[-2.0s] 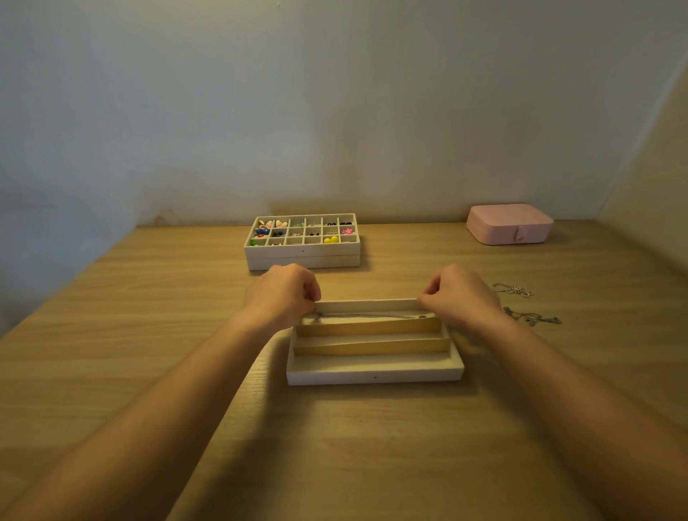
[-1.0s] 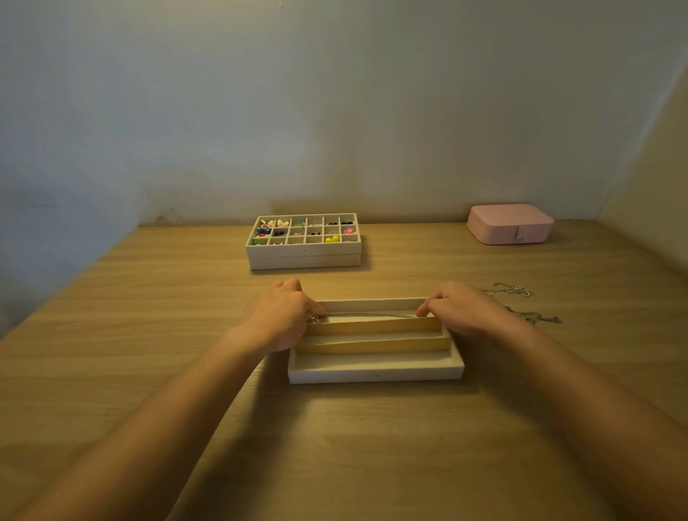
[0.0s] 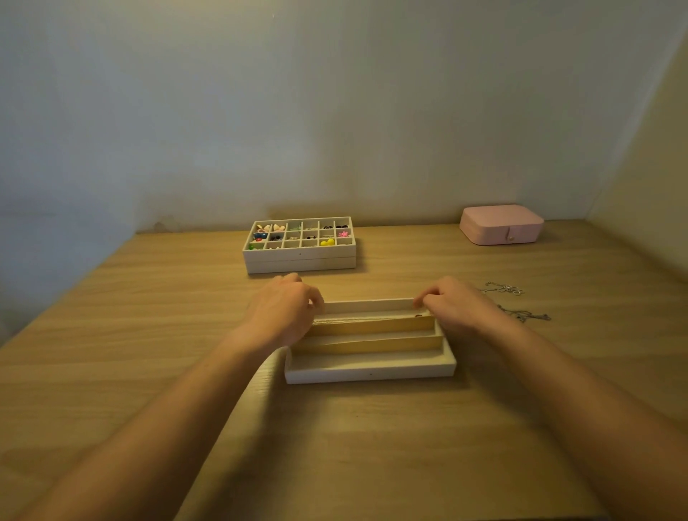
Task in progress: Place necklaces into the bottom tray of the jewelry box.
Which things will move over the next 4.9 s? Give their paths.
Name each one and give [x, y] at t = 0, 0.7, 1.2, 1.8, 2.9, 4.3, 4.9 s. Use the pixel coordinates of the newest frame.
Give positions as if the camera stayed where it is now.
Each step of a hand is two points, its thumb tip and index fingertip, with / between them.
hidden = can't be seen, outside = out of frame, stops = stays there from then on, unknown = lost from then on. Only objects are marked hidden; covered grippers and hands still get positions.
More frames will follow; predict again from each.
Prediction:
thin chain necklace with dark pendant: [522, 315] [522, 315] [523, 315] [542, 318] [504, 297] [411, 257] [397, 252]
left hand: [316, 300]/[325, 299] [487, 301]/[504, 303] [510, 314]/[512, 307] [527, 315]/[520, 317] [478, 249]/[482, 261] [363, 285]/[368, 290] [386, 178]/[409, 194]
right hand: [426, 298]/[409, 304] [521, 313]/[520, 307] [518, 321]/[523, 329] [538, 305]/[533, 308] [495, 248]/[482, 260] [445, 178]/[410, 186] [432, 152]/[389, 173]

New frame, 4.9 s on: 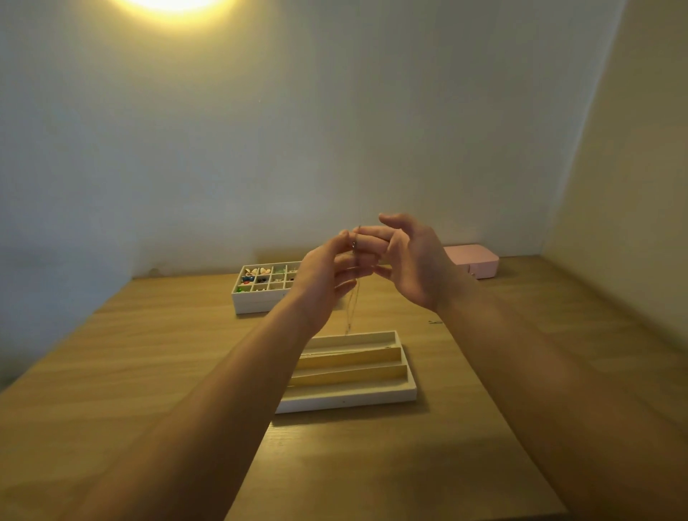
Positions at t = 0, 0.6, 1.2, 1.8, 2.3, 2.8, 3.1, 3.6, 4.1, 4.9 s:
thin chain necklace with dark pendant: [354, 295] [364, 313] [337, 306] [326, 328] [331, 348] [332, 363] [332, 364] [334, 367] stops
left hand: [346, 236]/[366, 247] [375, 231]/[376, 249] [290, 246]/[291, 258] [269, 308]/[278, 311] [271, 340]/[272, 340] [281, 341]/[279, 338] [285, 342]/[285, 339] [291, 350]/[294, 348] [286, 362]/[290, 358] [270, 364]/[295, 363]
right hand: [379, 217]/[351, 230] [381, 243]/[355, 267] [363, 323]/[358, 328] [390, 331]/[381, 329] [396, 342]/[391, 342] [399, 359]/[397, 360] [395, 362]/[397, 359] [399, 358]/[398, 356] [398, 353]/[391, 360] [394, 354]/[389, 363]

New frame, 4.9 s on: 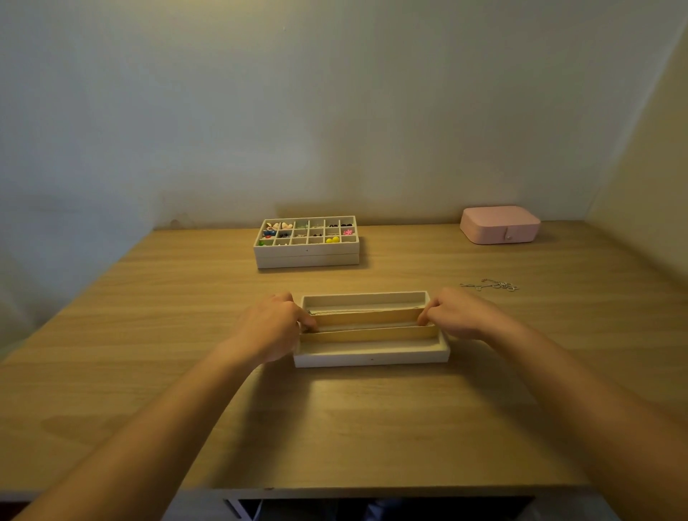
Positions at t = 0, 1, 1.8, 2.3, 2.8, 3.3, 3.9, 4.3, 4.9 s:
silver chain necklace: [492, 285] [492, 285] [481, 276] [511, 268] [493, 265] [472, 276] [409, 280] [387, 267] [370, 304]
left hand: [294, 319]/[320, 320] [422, 277]/[434, 283] [450, 275]/[458, 269] [489, 268]/[483, 257] [460, 251]/[454, 259] [442, 229]/[437, 241] [425, 204]/[421, 223] [362, 236]/[370, 262] [312, 286]/[318, 269]
right hand: [424, 316]/[418, 324] [497, 284]/[486, 282] [471, 285]/[474, 293] [487, 243]/[482, 250] [509, 229]/[507, 238] [455, 265]/[457, 284] [398, 231]/[395, 241] [404, 189]/[408, 208] [424, 265]/[417, 275]

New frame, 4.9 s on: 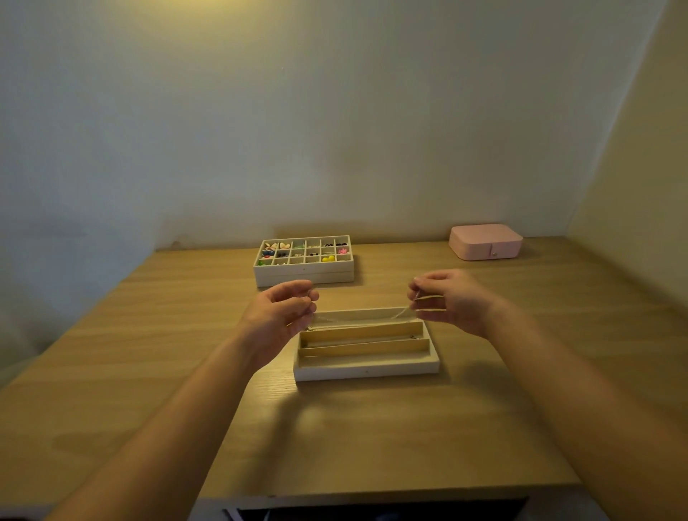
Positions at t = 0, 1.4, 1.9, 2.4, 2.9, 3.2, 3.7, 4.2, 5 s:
thin silver necklace with small pendant: [361, 325] [361, 325] [361, 325] [361, 325] [361, 325] [361, 325] [361, 325] [361, 325] [303, 299]
thin chain necklace with dark pendant: [363, 342] [363, 342] [363, 342] [363, 342] [363, 342] [363, 342] [363, 342] [363, 342] [304, 313]
silver chain necklace: [363, 319] [367, 358] [368, 358] [368, 357] [366, 358] [366, 358] [366, 358] [366, 358] [304, 328]
cream tray with three long slots: [365, 344] [365, 344] [365, 344] [365, 344] [365, 344] [365, 344] [365, 344] [365, 344] [306, 316]
left hand: [311, 303]/[316, 287] [308, 348]/[318, 348] [315, 348]/[322, 349] [311, 353]/[316, 355] [305, 345]/[310, 342] [304, 346]/[306, 343] [300, 347]/[308, 345] [297, 342]/[294, 339] [246, 320]/[239, 314]
right hand: [412, 282]/[407, 291] [419, 354]/[425, 352] [421, 342]/[418, 348] [416, 354]/[419, 358] [422, 332]/[416, 336] [420, 338]/[413, 338] [423, 344]/[418, 344] [427, 331]/[428, 323] [355, 305]/[352, 310]

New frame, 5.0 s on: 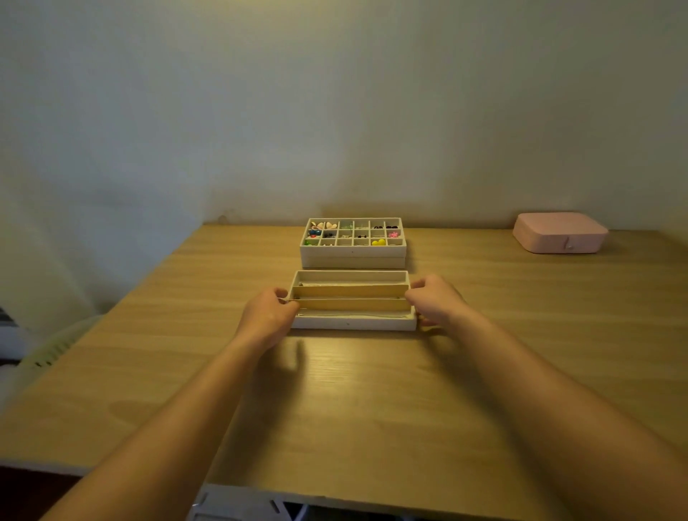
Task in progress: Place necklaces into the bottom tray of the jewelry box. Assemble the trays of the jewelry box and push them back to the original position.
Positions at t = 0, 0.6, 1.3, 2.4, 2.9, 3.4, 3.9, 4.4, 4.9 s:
cream tray with three long slots: [350, 301] [354, 318] [354, 318] [354, 318] [354, 327] [391, 324] [452, 324] [457, 305] [463, 269]
stacked cream grid trays with earrings: [354, 243] [354, 243] [351, 234] [349, 280] [349, 281] [388, 278] [467, 277] [475, 259] [476, 225]
left hand: [293, 302]/[285, 295] [295, 238]/[305, 240] [296, 224]/[305, 229] [287, 272]/[300, 281] [270, 267]/[294, 279] [314, 265]/[343, 273] [414, 268]/[412, 271] [428, 296]/[419, 268] [438, 254]/[426, 237]
right hand: [409, 296]/[405, 300] [406, 233]/[396, 241] [402, 212]/[388, 225] [413, 258]/[397, 270] [416, 265]/[408, 270] [465, 260]/[434, 272] [539, 263]/[521, 269] [520, 306]/[535, 274] [518, 259]/[531, 255]

